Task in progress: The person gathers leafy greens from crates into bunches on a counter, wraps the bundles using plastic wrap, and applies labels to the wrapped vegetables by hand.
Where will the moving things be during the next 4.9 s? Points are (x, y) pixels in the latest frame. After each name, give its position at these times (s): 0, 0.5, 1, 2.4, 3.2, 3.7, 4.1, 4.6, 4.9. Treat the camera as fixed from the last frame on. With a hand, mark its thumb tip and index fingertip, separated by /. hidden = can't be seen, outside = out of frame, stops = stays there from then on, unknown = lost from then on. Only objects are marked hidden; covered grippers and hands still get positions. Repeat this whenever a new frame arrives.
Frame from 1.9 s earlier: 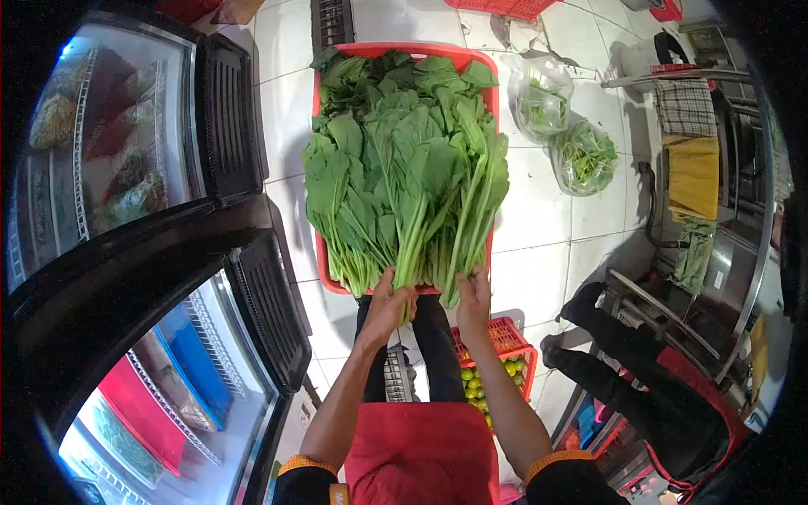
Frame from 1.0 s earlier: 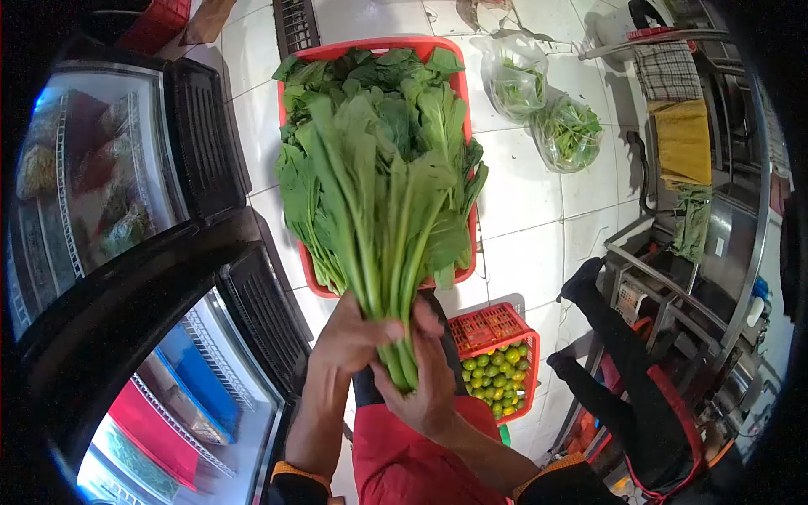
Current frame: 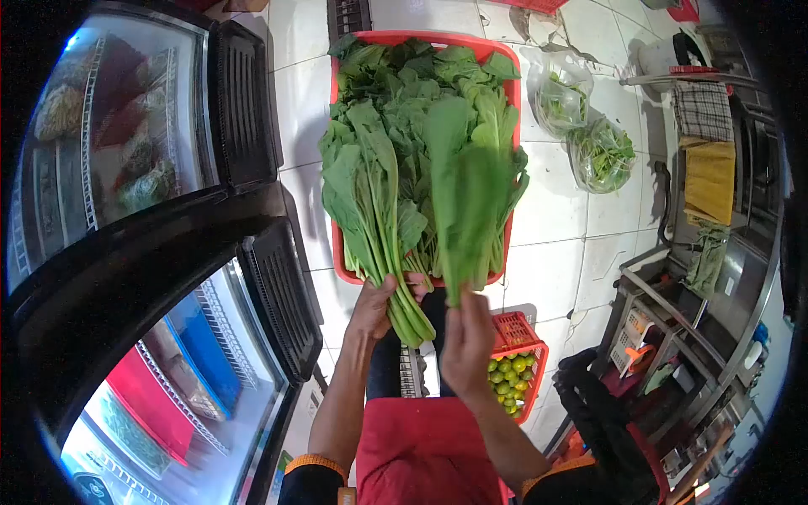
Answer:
large bunch of leafy greens: (379, 227) (262, 241) (333, 259) (223, 451) (290, 362) (315, 353) (356, 307) (362, 327) (294, 413)
small bunch of leafy greens: hidden hidden hidden hidden hidden (400, 249) (386, 285) (402, 288) (388, 359)
left hand: (389, 274)/(404, 258) (299, 325)/(317, 268) (344, 281)/(357, 268) (265, 501)/(265, 448) (320, 407)/(324, 379) (347, 378)/(346, 359) (389, 334)/(388, 321) (400, 373)/(396, 356) (359, 477)/(358, 462)
right hand: (451, 309)/(464, 281) (443, 271)/(453, 256) (460, 253)/(471, 245) outside/(352, 477) (425, 294)/(436, 281) (417, 299)/(430, 287) (402, 347)/(404, 334) (403, 343)/(404, 325) (437, 415)/(444, 400)

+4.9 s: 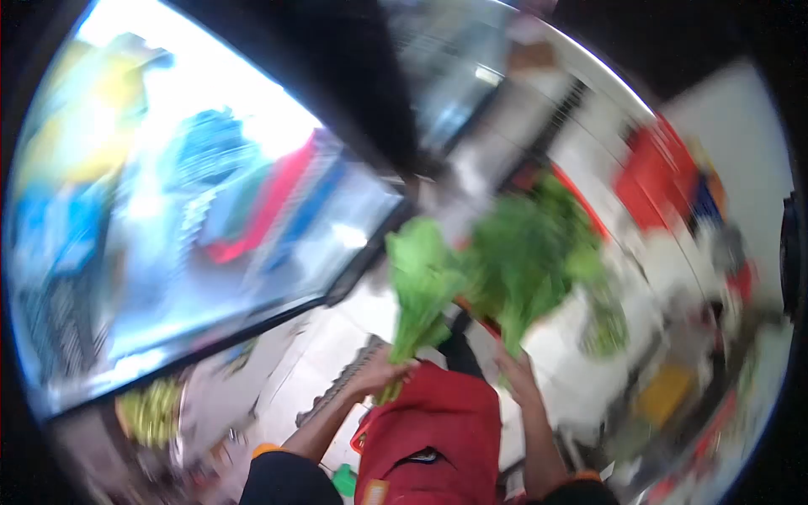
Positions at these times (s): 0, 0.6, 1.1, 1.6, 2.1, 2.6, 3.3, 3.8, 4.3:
large bunch of leafy greens: (417, 297) (306, 462) (310, 466) (278, 445) (323, 390) (423, 302) (475, 285) (443, 283) (440, 290)
small bunch of leafy greens: (515, 297) outside (84, 435) (104, 445) hidden hidden hidden hidden hidden
left hand: (416, 364)/(412, 358) (326, 474)/(331, 473) (310, 463)/(315, 462) (289, 452)/(295, 451) (324, 403)/(333, 402) (417, 330)/(426, 329) (470, 294)/(481, 301) (448, 308)/(458, 291) (446, 311)/(457, 288)
right hand: (496, 349)/(499, 346) (253, 501)/(243, 490) (95, 430)/(85, 419) (116, 450)/(117, 442) (414, 381)/(423, 379) (520, 320)/(531, 325) (498, 352)/(524, 332) (462, 354)/(477, 336) (478, 344)/(481, 330)

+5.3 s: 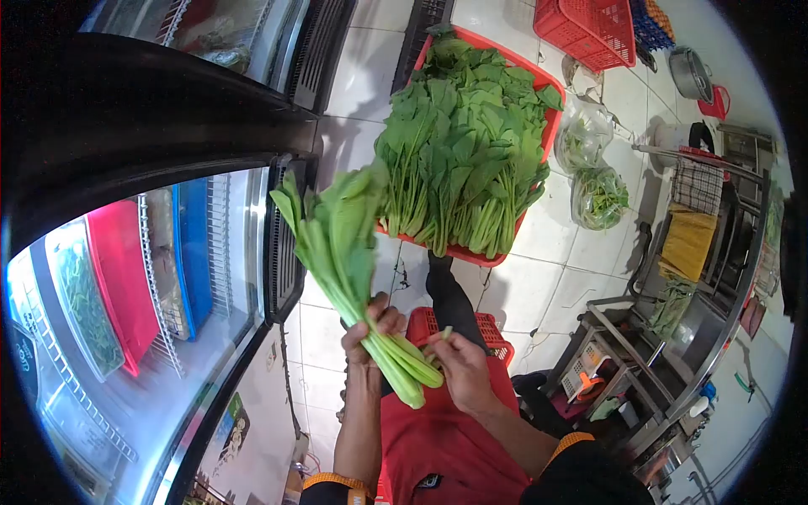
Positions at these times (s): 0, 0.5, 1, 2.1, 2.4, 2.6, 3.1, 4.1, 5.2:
large bunch of leafy greens: (353, 284) (358, 270) (382, 260) (356, 251) (385, 263) (385, 261) (399, 254) (368, 262) (379, 247)
left hand: (361, 328)/(368, 279) (384, 314)/(388, 279) (417, 305)/(410, 276) (377, 307)/(380, 284) (396, 296)/(401, 284) (405, 298)/(415, 280) (412, 297)/(436, 269) (391, 304)/(395, 292) (379, 308)/(404, 275)
right hand: (443, 343)/(436, 339) (470, 333)/(454, 326) (600, 209)/(595, 209) (515, 229)/(523, 225) (564, 225)/(573, 213) (595, 251)/(605, 231) (457, 358)/(461, 328) (519, 230)/(521, 216) (516, 243)/(520, 242)

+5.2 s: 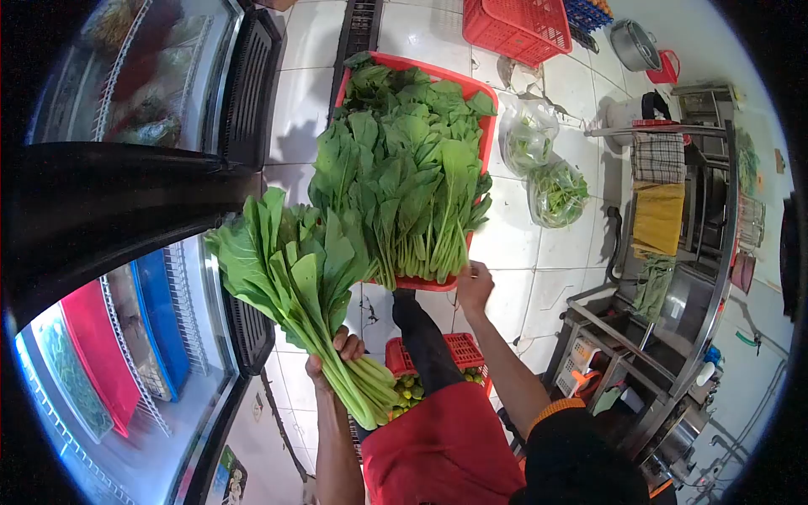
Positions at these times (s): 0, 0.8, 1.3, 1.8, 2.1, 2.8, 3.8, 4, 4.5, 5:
large bunch of leafy greens: (303, 303) (286, 347) (288, 356) (288, 349) (303, 338) (359, 253) (351, 266) (341, 272) (347, 283) (351, 290)
small leafy sprig: hidden hidden hidden hidden hidden hidden (397, 230) (402, 215) (417, 274) (420, 294)
single leafy stalk: (457, 208) (479, 178) (511, 112) hidden hidden hidden hidden hidden hidden hidden
left hand: (310, 362)/(334, 326) (305, 408)/(327, 388) (307, 415)/(328, 394) (308, 410)/(327, 390) (317, 398)/(334, 367) (378, 302)/(402, 282) (362, 314)/(385, 285) (356, 327)/(380, 299) (379, 376)/(384, 339) (381, 394)/(383, 354)
right hand: (463, 265)/(469, 263) (521, 230)/(526, 214) (589, 202)/(593, 202) (454, 226)/(458, 216) (449, 228)/(453, 217) (418, 308)/(420, 301) (411, 265)/(414, 253) (421, 265)/(415, 267) (416, 305)/(402, 300) (412, 320)/(400, 312)

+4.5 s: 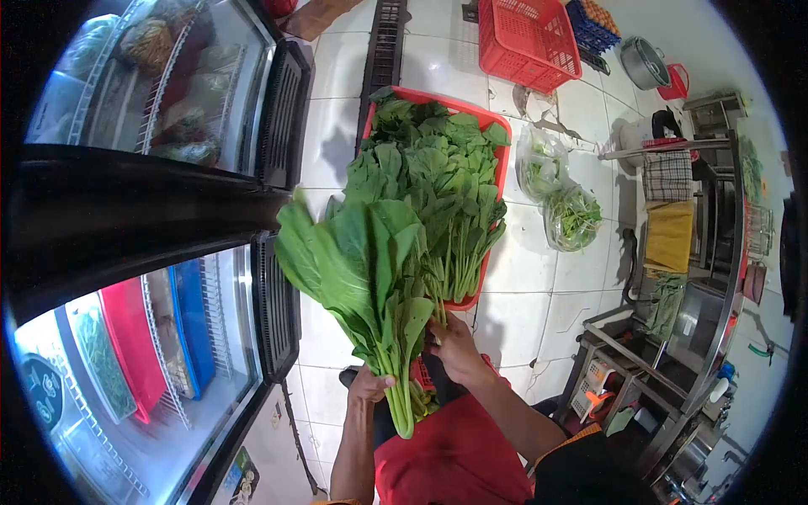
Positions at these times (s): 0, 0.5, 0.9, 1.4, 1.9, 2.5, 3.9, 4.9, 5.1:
large bunch of leafy greens: (372, 297) (375, 302) (294, 394) outside outside outside outside hidden hidden
small leafy sprig: (434, 290) (436, 307) (461, 296) hidden hidden hidden hidden hidden hidden
left hand: (397, 379)/(403, 348) (397, 394)/(401, 360) (329, 473)/(340, 437) outside outside outside outside outside outside
right hand: (432, 317)/(420, 313) (428, 330)/(418, 323) (497, 362)/(500, 332) unknown

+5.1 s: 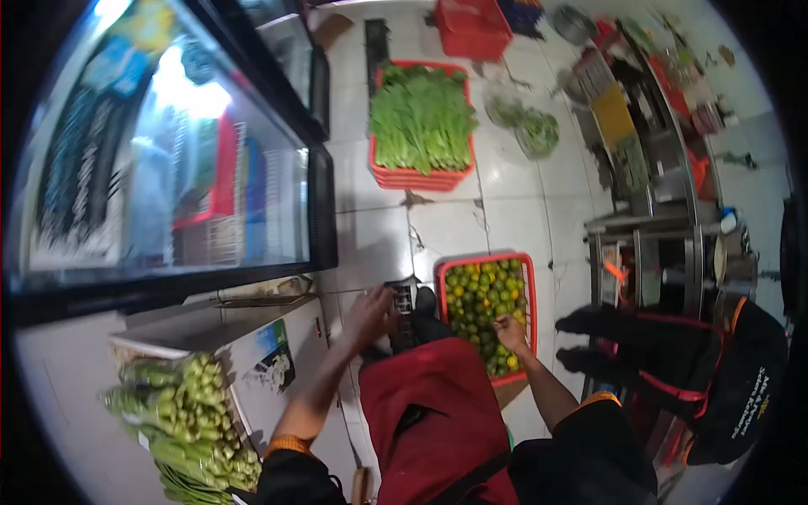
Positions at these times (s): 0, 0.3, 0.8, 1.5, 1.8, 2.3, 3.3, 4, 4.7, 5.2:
red crate of leafy greens: (422, 121) (422, 121) (422, 121) (422, 121) (422, 121) (422, 121) (417, 170) (415, 286) (422, 330) (422, 330)
red basket of citrus fruit: (487, 313) (487, 313) (487, 313) (482, 317) (490, 310) (502, 286) (514, 284) stops
bunch of leafy greens: hidden hidden hidden hidden hidden hidden hidden (409, 323) (409, 323) (413, 373)
left hand: (395, 311)/(389, 298) (403, 249)/(398, 236) (443, 293)/(441, 295) (451, 299)/(447, 289) (467, 295)/(462, 284) (440, 207)/(436, 206) (379, 204)/(381, 212) (380, 351)/(383, 352) (418, 397)/(411, 398) (420, 397)/(418, 396)
right hand: (494, 325)/(498, 322) (480, 338)/(482, 337) (475, 374)/(475, 378) (508, 379)/(496, 377) (515, 371)/(503, 370) (524, 331)/(528, 332) (450, 201)/(447, 203) (452, 345)/(450, 341) (455, 386)/(456, 383) (445, 383)/(451, 373)

